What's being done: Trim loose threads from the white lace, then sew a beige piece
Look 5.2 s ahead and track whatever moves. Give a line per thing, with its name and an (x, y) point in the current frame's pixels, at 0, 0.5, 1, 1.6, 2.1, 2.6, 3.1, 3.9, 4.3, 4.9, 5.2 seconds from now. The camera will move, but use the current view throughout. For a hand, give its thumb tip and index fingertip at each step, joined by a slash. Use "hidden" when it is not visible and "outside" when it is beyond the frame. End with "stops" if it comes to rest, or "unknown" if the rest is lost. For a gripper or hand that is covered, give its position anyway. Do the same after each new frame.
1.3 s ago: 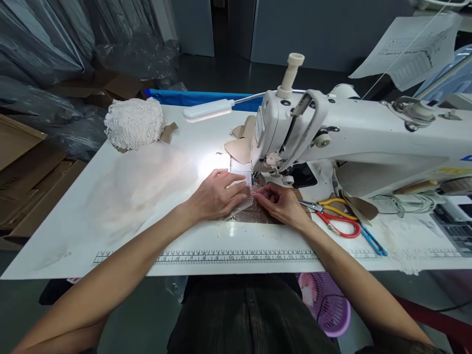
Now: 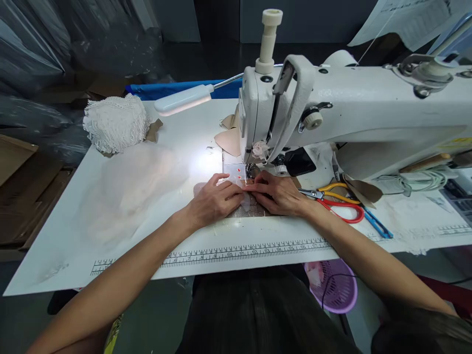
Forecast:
sheer pale mesh piece: (244, 200) (246, 200) (245, 199) (243, 201) (241, 197) (243, 198) (242, 194) (242, 185) (242, 184) (237, 176) (238, 176)
left hand: (240, 199)/(241, 203) (240, 200)/(242, 203) (240, 203)/(243, 207) (242, 208)/(243, 207) (235, 191)/(234, 191) (240, 200)/(242, 190) (243, 193)/(247, 183) (241, 187)/(245, 178) (242, 188)/(246, 177) (239, 194)/(244, 193) (239, 200)/(244, 199)
right hand: (254, 196)/(243, 189) (257, 198)/(244, 192) (258, 192)/(248, 189) (259, 206)/(245, 202) (257, 209)/(246, 205) (256, 209)/(246, 204) (255, 202)/(247, 196) (257, 200)/(247, 191) (258, 202)/(247, 192) (256, 201)/(246, 191) (258, 195)/(248, 187)

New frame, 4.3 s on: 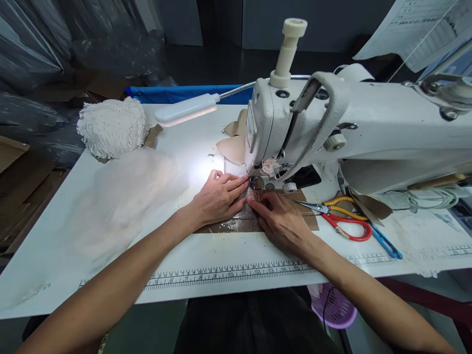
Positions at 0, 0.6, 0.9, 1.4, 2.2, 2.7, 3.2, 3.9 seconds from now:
sheer pale mesh piece: (246, 196) (241, 187) (242, 187) (241, 187) (239, 180) (238, 178) (237, 173) (236, 170)
left hand: (246, 201)/(250, 189) (244, 208)/(248, 206) (243, 214)/(248, 212) (242, 214)/(249, 212) (241, 215)/(247, 208) (245, 215)/(248, 200) (249, 212)/(247, 194) (252, 211)/(247, 189)
right hand: (263, 215)/(251, 205) (261, 215)/(250, 203) (263, 209)/(252, 199) (262, 209)/(252, 200) (259, 209)/(250, 196) (260, 205)/(251, 194) (261, 204)/(253, 192) (274, 186)/(271, 196)

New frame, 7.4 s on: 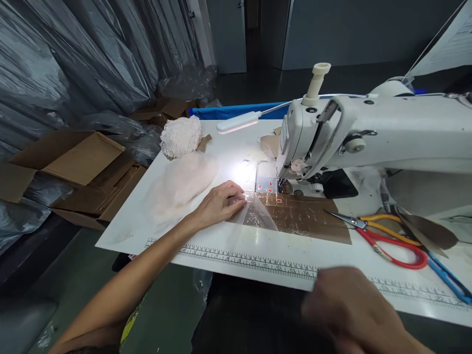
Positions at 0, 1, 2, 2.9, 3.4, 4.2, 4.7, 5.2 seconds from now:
sheer pale mesh piece: (252, 211) (292, 210) (243, 214) (257, 202) (261, 203) (268, 206) (270, 210) (269, 212)
left hand: (247, 203)/(244, 204) (270, 222)/(279, 223) (247, 174)/(249, 186) (263, 174)/(264, 172) unknown

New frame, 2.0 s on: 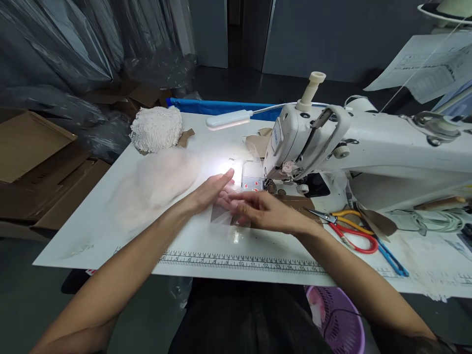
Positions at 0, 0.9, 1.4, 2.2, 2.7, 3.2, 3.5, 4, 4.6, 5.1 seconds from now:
sheer pale mesh piece: (232, 216) (244, 202) (249, 204) (256, 206) (257, 210) (256, 212) (257, 209) (253, 207) (262, 210) (260, 211)
left hand: (236, 174)/(236, 186) (249, 175)/(250, 172) unknown
right hand: (234, 211)/(228, 210) (256, 233)/(247, 219) (291, 250)/(279, 228) (275, 211)/(266, 208) (274, 220)/(266, 221) (270, 223)/(257, 220) (269, 209)/(256, 199) (267, 222)/(253, 211) (275, 211)/(260, 204) (274, 213)/(260, 204)

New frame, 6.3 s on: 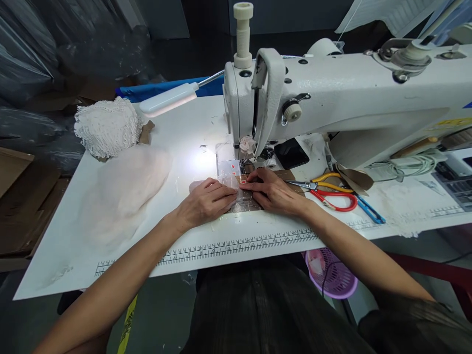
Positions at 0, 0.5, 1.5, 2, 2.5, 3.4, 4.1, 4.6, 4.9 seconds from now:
sheer pale mesh piece: (239, 195) (237, 196) (233, 193) (236, 192) (235, 183) (235, 181) (236, 179) (230, 169) (230, 169)
left hand: (234, 201)/(238, 202) (233, 202)/(237, 203) (231, 206)/(234, 185) (236, 198)/(236, 181) (237, 183)/(239, 171) (238, 183)/(240, 171) (239, 184)/(240, 171) (236, 195)/(238, 195) (235, 197)/(239, 197)
right hand: (254, 193)/(238, 189) (251, 200)/(238, 200) (251, 201)/(238, 200) (252, 201)/(238, 199) (252, 192)/(240, 186) stops

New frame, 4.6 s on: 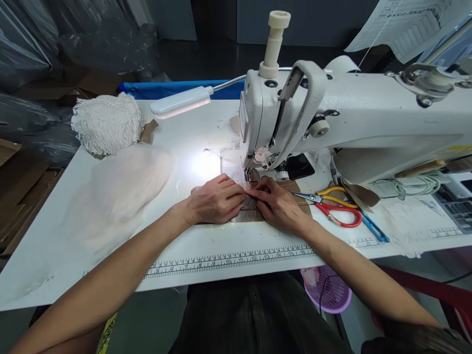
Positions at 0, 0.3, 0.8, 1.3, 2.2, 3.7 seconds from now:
sheer pale mesh piece: (236, 176) (236, 176) (234, 168) (233, 165) (230, 160) (228, 158)
left hand: (241, 204)/(243, 203) (240, 206)/(243, 206) (240, 205)/(243, 203) (240, 202)/(243, 197) (245, 197)/(241, 185) (248, 196)/(244, 174)
right hand: (257, 202)/(244, 192) (258, 201)/(244, 191) (258, 202)/(245, 192) (257, 198)/(245, 188) (259, 190)/(251, 183) (269, 180)/(265, 182)

